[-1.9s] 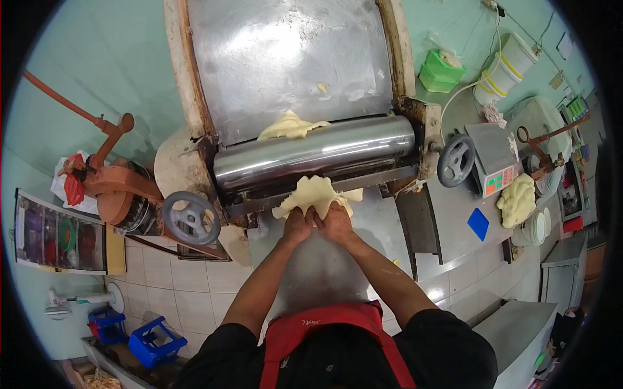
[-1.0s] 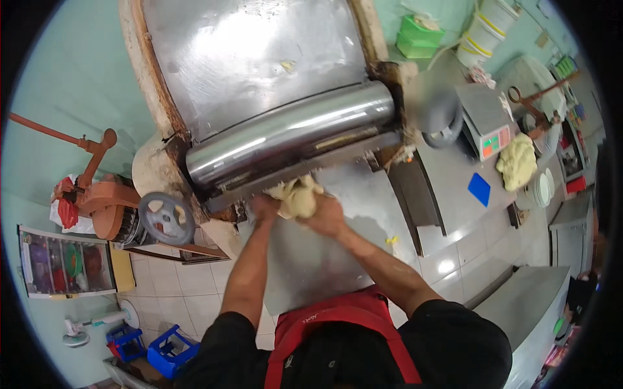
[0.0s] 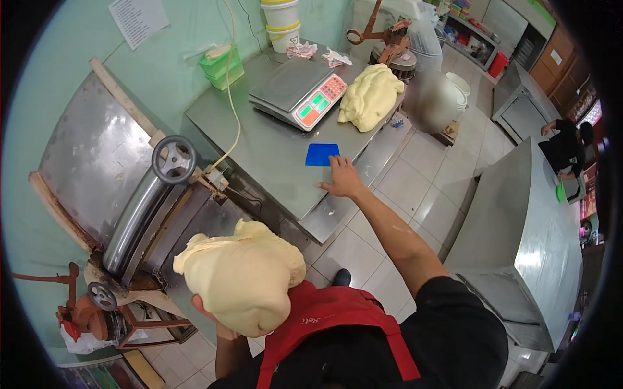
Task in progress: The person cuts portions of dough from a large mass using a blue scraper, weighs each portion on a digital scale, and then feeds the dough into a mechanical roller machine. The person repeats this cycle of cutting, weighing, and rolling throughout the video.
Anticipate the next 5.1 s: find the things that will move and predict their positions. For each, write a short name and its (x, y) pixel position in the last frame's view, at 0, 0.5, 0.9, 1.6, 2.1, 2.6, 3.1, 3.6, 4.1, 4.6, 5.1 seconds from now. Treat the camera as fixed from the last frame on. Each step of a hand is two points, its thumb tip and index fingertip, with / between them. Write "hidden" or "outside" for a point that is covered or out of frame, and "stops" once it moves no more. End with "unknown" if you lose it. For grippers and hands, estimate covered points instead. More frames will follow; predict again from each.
blue plastic dough scraper: (321, 155) (349, 149) (378, 126) (328, 98) (390, 108) (376, 125) (381, 88) (356, 112) (313, 151) (330, 138) (359, 96)
large yellow dough mass: (243, 275) (302, 168) (342, 148) (343, 151) (343, 150) (330, 158) (335, 147) (329, 154) (340, 136) stops
left hand: (189, 298)/(218, 255) (285, 171)/(296, 150) (320, 144)/(325, 151) (310, 120)/(285, 127) (352, 153)/(334, 130) (367, 145)/(352, 119) (354, 110)/(334, 96) (310, 132)/(294, 124) (271, 267)/(252, 256) (266, 214)/(257, 210) (315, 73)/(302, 66)
right hand: (321, 185)/(333, 157) (346, 146)/(353, 146) (378, 120)/(376, 122) (327, 90)/(328, 93) (381, 104)/(378, 116) (382, 117)/(368, 125) (383, 82)/(382, 86) (358, 105)/(351, 111) (313, 140)/(308, 146) (331, 132)/(326, 136) (363, 94)/(359, 97)

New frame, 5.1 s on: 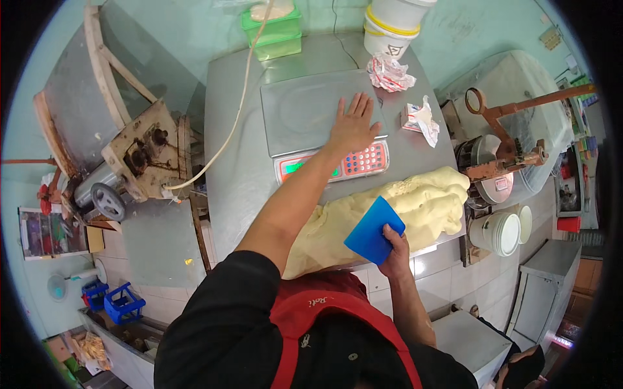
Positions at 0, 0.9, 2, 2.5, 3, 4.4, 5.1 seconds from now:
blue plastic dough scraper: (374, 230) (380, 195) (375, 193) (311, 269) (292, 274) (345, 248) (257, 252)
large yellow dough mass: (329, 233) (329, 233) (329, 233) (320, 228) (355, 215) stops
yellow dough portion: hidden hidden hidden (282, 265) (246, 255) (302, 117) (302, 117)
left hand: (375, 124)/(368, 100) (287, 252)/(273, 224) (296, 270)/(286, 237) (295, 276)/(295, 270) (245, 238)/(233, 214) (296, 165)/(278, 124) (258, 269)/(255, 261)
right hand: (386, 226)/(380, 222) (383, 185)/(389, 169) (377, 180)/(380, 163) (313, 273)/(322, 268) (290, 269)/(302, 265) (345, 246)/(354, 239) (266, 265)/(271, 255)

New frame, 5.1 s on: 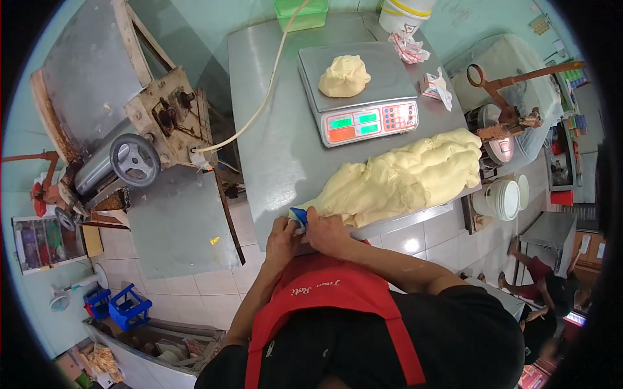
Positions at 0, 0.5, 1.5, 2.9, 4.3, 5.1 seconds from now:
blue plastic dough scraper: (299, 216) (327, 205) (335, 208) (359, 208) (362, 203) (362, 203)
yellow dough portion: (345, 77) (345, 77) (345, 77) (349, 75) (345, 75) (383, 67)
small dough piece: (292, 223) (276, 136) hidden hidden hidden hidden
left hand: (299, 236)/(296, 227) (293, 139)/(264, 109) (311, 217)/(299, 199) (347, 57)/(336, 40) (308, 195)/(306, 179) (347, 111)/(347, 94)
right hand: (309, 229)/(315, 218) (329, 205)/(339, 195) (338, 212)/(350, 203) (361, 210)/(372, 201) (375, 159)/(394, 129) (381, 64)/(402, 62)

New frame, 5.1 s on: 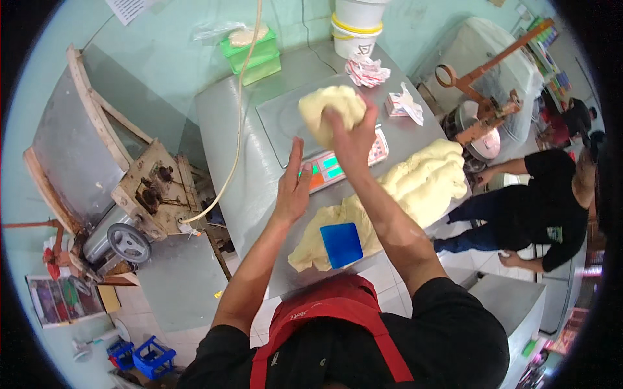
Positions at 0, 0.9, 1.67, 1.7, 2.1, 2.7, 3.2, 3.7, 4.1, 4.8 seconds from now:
yellow dough portion: (330, 113) (300, 359) outside outside (229, 387) (176, 357) (185, 339) (158, 318) (51, 209) (129, 194)
left hand: (308, 163)/(307, 144) (299, 334)/(315, 325) outside outside (220, 373)/(236, 371) (165, 342)/(181, 340) (175, 326)/(192, 319) (141, 308)/(155, 296) (143, 266)/(147, 260) (134, 237)/(139, 227)
right hand: (330, 108)/(354, 97) (344, 350)/(329, 335) outside outside outside (176, 357)/(185, 339) (178, 346)/(188, 324) (156, 315)/(163, 301) (49, 249)/(33, 235) (165, 220)/(165, 216)

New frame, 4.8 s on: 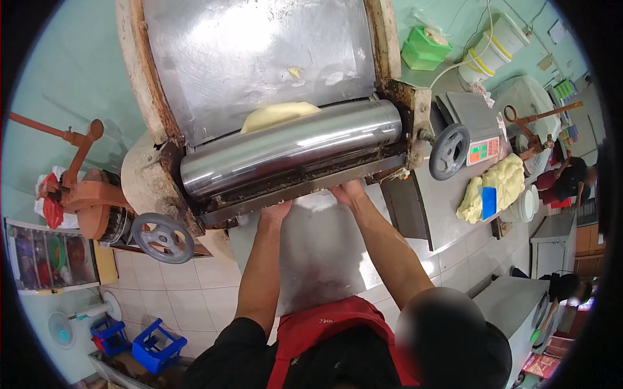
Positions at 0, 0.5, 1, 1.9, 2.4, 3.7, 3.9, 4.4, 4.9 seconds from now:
blue plastic dough scraper: (489, 202) (489, 202) (489, 202) (489, 202) (489, 202) (493, 191) (491, 180) (477, 185) (444, 208)
yellow dough portion: (279, 116) (297, 227) (373, 288) (475, 326) (544, 341) (544, 309) stops
yellow dough portion: hidden hidden hidden hidden hidden (466, 199) (465, 209) (474, 209) (447, 221)
left hand: (259, 177)/(274, 165) (269, 244)/(274, 231) (363, 283)/(384, 275) (476, 285)/(472, 286) (486, 260)/(482, 256) (468, 201)/(463, 181) (471, 199)/(468, 182) (470, 210)/(468, 197) (449, 230)/(447, 211)
right hand: (336, 160)/(327, 157) (330, 203)/(309, 201) (368, 335)/(372, 291) (492, 337)/(500, 321) (517, 344)/(516, 345) (490, 199)/(494, 196) (491, 185)/(492, 185) (478, 185)/(478, 183) (446, 214)/(447, 214)

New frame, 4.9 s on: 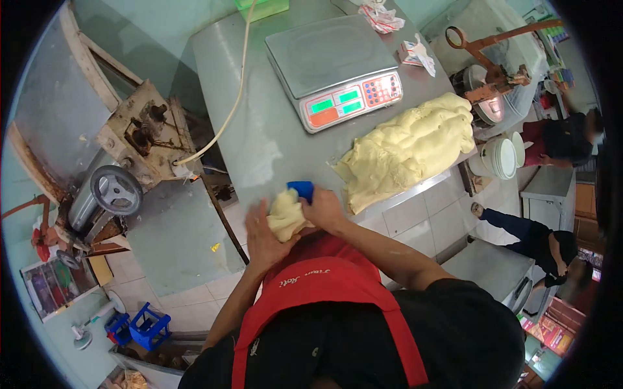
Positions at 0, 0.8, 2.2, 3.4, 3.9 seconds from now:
blue plastic dough scraper: (301, 192) (386, 175) (328, 176) (382, 220) (373, 223)
yellow dough portion: (286, 215) (327, 46) (318, 53) stops
left hand: (290, 227)/(270, 207) (338, 63)/(314, 26) (322, 201)/(321, 194) (351, 199)/(353, 185) (351, 202)/(353, 192)
right hand: (300, 200)/(311, 197) (386, 172)/(388, 169) (332, 186)/(342, 181) (383, 223)/(390, 219) (375, 228)/(383, 222)

